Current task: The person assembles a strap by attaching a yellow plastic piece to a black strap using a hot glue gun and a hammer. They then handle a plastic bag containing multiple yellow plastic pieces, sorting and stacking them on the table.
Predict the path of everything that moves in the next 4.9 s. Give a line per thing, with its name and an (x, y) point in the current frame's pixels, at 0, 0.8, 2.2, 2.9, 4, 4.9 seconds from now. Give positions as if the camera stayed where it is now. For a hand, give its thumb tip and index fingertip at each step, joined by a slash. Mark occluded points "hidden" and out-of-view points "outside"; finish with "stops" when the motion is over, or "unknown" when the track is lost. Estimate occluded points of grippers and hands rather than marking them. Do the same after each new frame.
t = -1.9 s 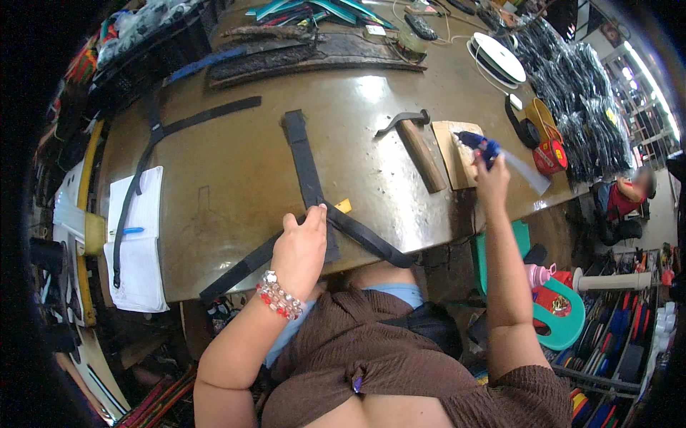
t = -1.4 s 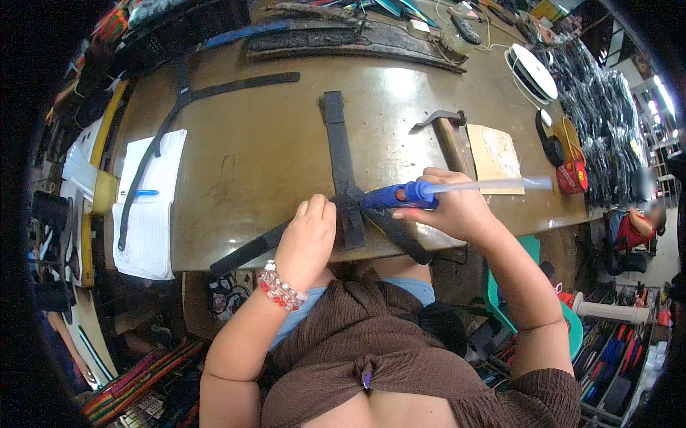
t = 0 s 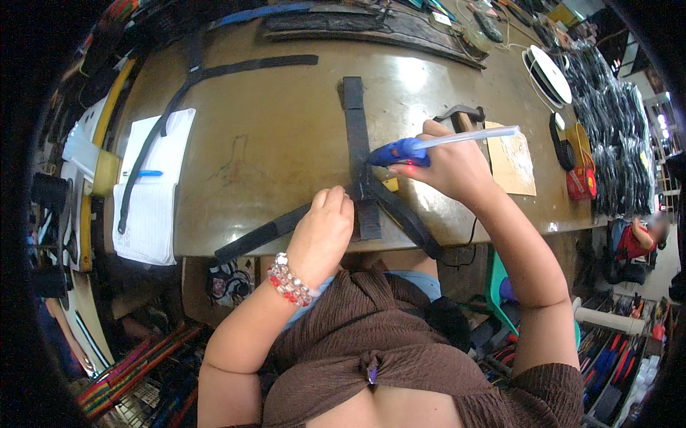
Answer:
blue hot glue gun: (406, 153) (522, 171) stops
wooden-handled hammer: (465, 124) (465, 124) (465, 124) (465, 124) (243, 161) (250, 143)
black Y-shaped strap: (363, 184) (360, 186) (361, 183) (359, 184) (250, 169) (250, 162)
left hand: (341, 220)/(343, 201) (346, 227)/(341, 200) (353, 162)/(348, 161) (348, 196)/(352, 182) (217, 191)/(222, 172) (229, 196)/(237, 172)
right hand: (395, 172)/(422, 158) (498, 194)/(515, 194) (381, 220)/(378, 204) (374, 200)/(366, 185) (292, 184)/(270, 145) (287, 172)/(274, 126)

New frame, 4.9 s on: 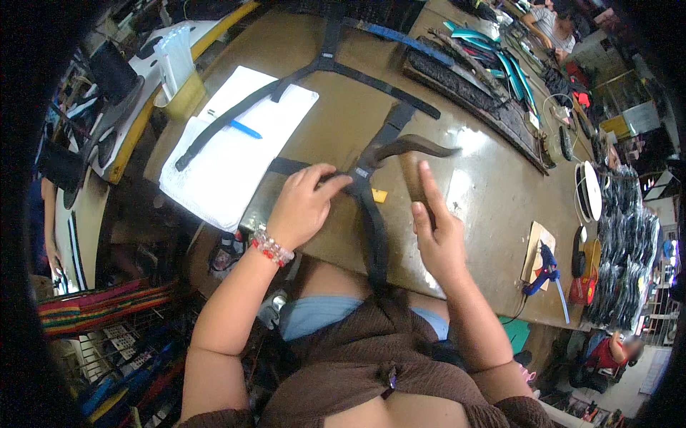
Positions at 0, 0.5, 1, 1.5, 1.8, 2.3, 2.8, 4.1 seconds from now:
wooden-handled hammer: (415, 180) (389, 171) (477, 190) (497, 218) (496, 217) (497, 217) (500, 219) (500, 231)
black Y-shaped strap: (359, 177) (359, 176) (357, 174) (386, 82) (346, 33) (347, 54) hidden hidden
yellow cross-shaped piece: (377, 196) (377, 196) (377, 196) (377, 196) (377, 196) (377, 196) (377, 196) (353, 151)
left hand: (322, 196)/(343, 180) (327, 205)/(353, 186) (353, 189)/(343, 169) (376, 81)/(383, 60) (322, 27)/(316, 21) (343, 46)/(330, 41) unknown
right hand: (401, 207)/(411, 165) (389, 195)/(395, 156) (466, 208)/(480, 182) (489, 236)/(503, 219) (489, 238)/(503, 221) (489, 236)/(504, 218) (495, 229)/(507, 213) (344, 160)/(356, 126)

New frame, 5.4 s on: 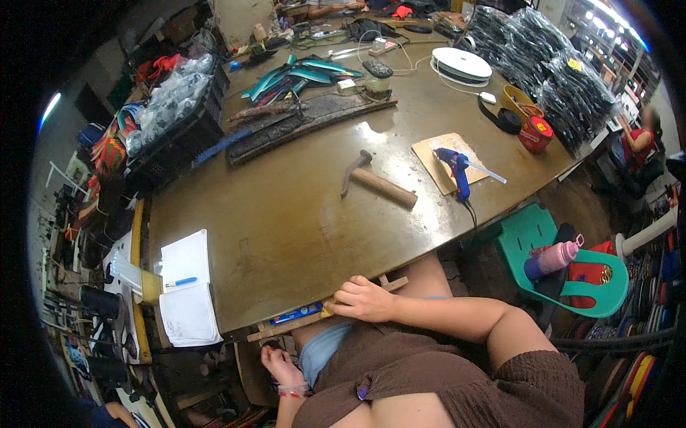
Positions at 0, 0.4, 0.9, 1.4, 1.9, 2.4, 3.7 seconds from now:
wooden-handled hammer: (381, 185) (381, 185) (381, 185) (372, 180) (522, 140) hidden hidden
left hand: (279, 350)/(271, 343) (347, 325)/(347, 318) (309, 332)/(312, 319) (316, 320)/(318, 309) (345, 325)/(343, 313) outside unknown
right hand: (346, 313)/(334, 301) (352, 268)/(345, 261) (417, 262)/(419, 259) (381, 190)/(380, 170) (521, 147)/(522, 132) (427, 147)/(420, 121) (334, 270)/(291, 262)

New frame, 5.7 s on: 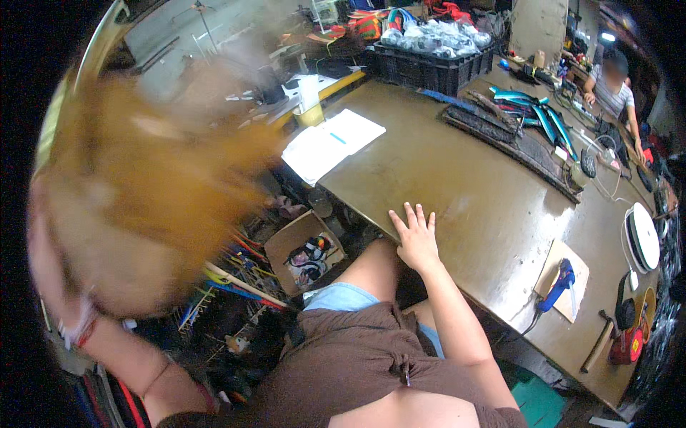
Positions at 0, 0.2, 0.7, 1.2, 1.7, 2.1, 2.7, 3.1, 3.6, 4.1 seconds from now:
open white notebook: (331, 144) (331, 144) (331, 144) (331, 144) (326, 147) (347, 162) (363, 172) stops
blue and white pen: (334, 136) (334, 136) (334, 136) (334, 136) (334, 136) (334, 136) (383, 154) (362, 148) (357, 159) (352, 158)
clear plastic bag of yellow pattern pieces: hidden (298, 112) (438, 190) (453, 209) (435, 188) (468, 201) stops
right hand: (404, 245)/(394, 212) (444, 226)/(447, 211) (464, 236)/(479, 219) (453, 220)/(461, 205) (376, 204)/(371, 186) (415, 173)/(416, 158) (388, 169)/(398, 170) (353, 145)/(357, 151) (339, 163)/(345, 171) (335, 165)/(343, 171)

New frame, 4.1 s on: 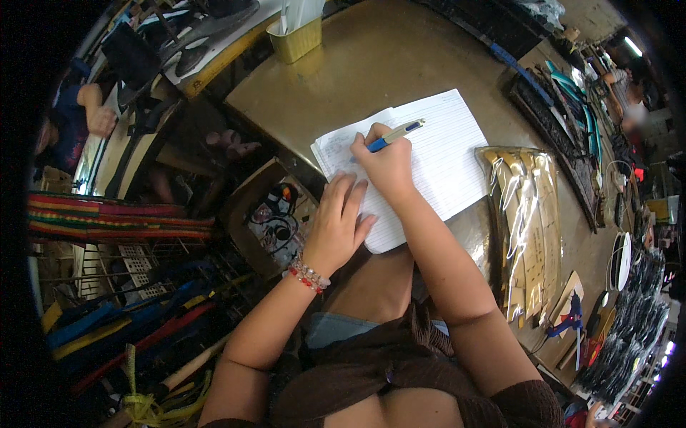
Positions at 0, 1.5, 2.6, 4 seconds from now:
open white notebook: (405, 169) (381, 113) (358, 88) (358, 88)
blue and white pen: (390, 137) (394, 105) (361, 67) (361, 67)
clear plastic bag of yellow pattern pieces: (524, 230) (524, 230) (490, 256) (461, 227)
long cardboard pattern strip: hidden hidden (500, 237) (568, 311)
left hand: (372, 217)/(363, 182) (303, 140)/(302, 133) (445, 311)/(461, 302) (438, 192)/(439, 167)
right hand: (354, 139)/(367, 152) (389, 143)/(402, 107) (511, 309)/(519, 306) (543, 348)/(552, 344)

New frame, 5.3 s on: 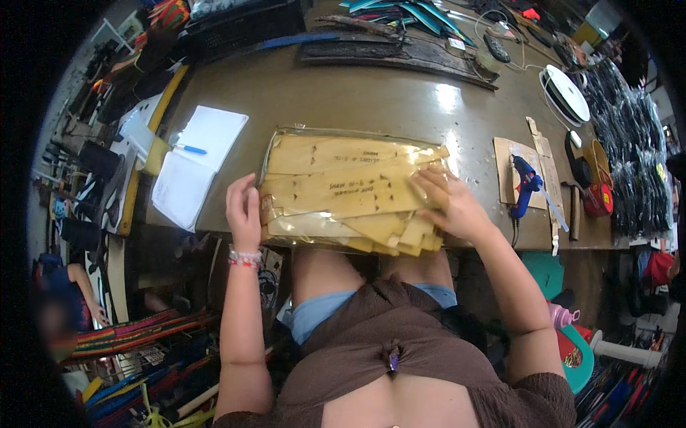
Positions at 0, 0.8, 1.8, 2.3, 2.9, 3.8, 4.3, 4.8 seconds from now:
clear plastic bag of yellow pattern pieces: (354, 193) (371, 217) (361, 208) (338, 204) (302, 148) stops
rectangular cardboard pattern sheet: hidden (358, 203) (349, 195) (419, 212) (379, 208) (430, 131) stops
rectangular cardboard pattern sheet: hidden hidden hidden hidden hidden (356, 229) (361, 201) (360, 202)
rectangular cardboard pattern sheet: hidden hidden hidden hidden hidden hidden (353, 267) (260, 309)
left hand: (256, 189)/(252, 178) (338, 132)/(338, 120) (269, 166)/(269, 164) (273, 165)/(272, 162) (267, 185)/(313, 177) (287, 202)/(299, 198) (288, 223)/(287, 206) (179, 284)/(176, 262)
right hand: (420, 213)/(415, 174) (445, 203)/(437, 185) (416, 210)/(418, 216) (482, 219)/(478, 207) (457, 214)/(463, 218) (404, 223)/(426, 193) (416, 208)/(439, 188) (357, 305)/(350, 238)

